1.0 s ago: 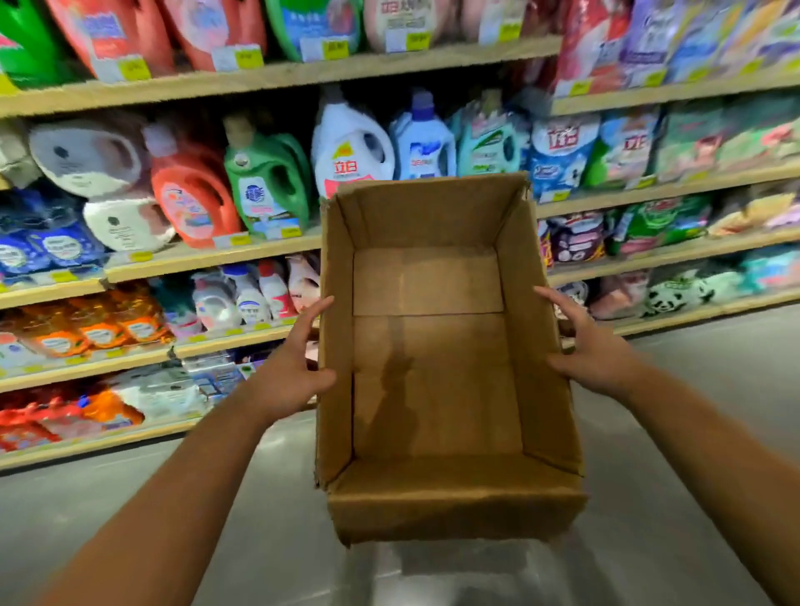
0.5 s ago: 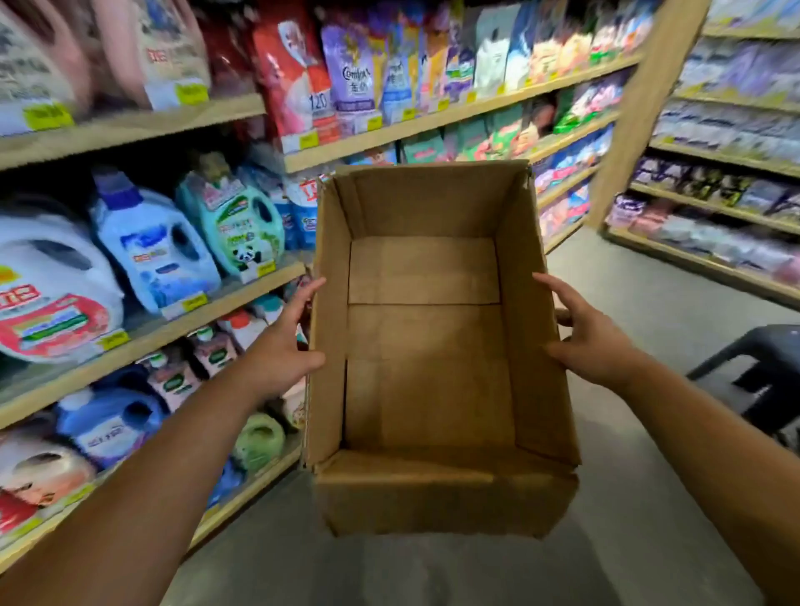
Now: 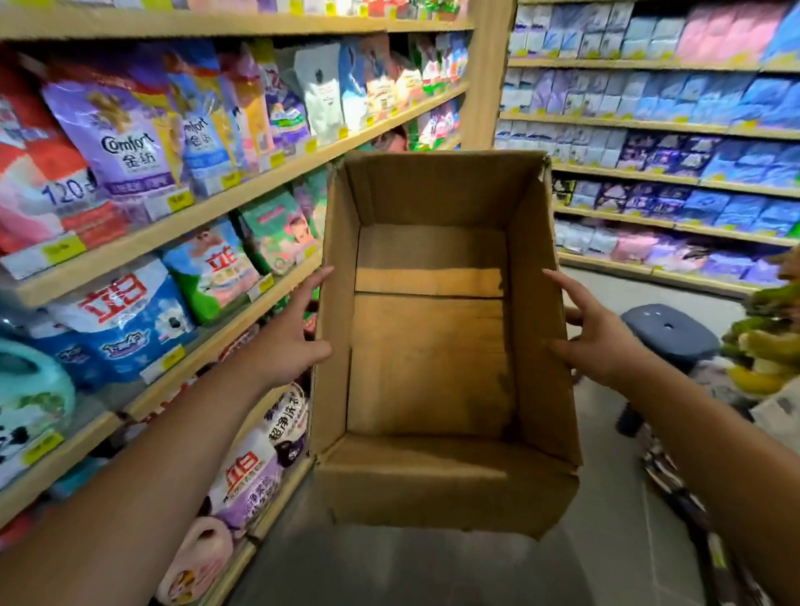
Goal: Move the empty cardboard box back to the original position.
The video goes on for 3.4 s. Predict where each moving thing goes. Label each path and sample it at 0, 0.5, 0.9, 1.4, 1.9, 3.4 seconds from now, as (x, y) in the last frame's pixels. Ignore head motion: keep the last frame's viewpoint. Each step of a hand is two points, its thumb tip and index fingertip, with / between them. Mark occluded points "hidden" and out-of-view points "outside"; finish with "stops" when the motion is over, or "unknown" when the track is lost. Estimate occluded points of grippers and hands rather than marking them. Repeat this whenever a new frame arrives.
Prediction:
empty brown cardboard box: (441, 340) (513, 223) (505, 180) (510, 160) (511, 155) (466, 289)
left hand: (334, 342)/(341, 262) (438, 220)/(442, 168) (449, 180)/(455, 142) (467, 156)/(476, 129) (476, 155)/(480, 135) (441, 289)/(450, 279)
right hand: (546, 338)/(549, 263) (581, 223)/(588, 170) (557, 185)/(564, 146) (553, 164)/(559, 135) (545, 160)/(548, 138) (489, 300)/(491, 289)

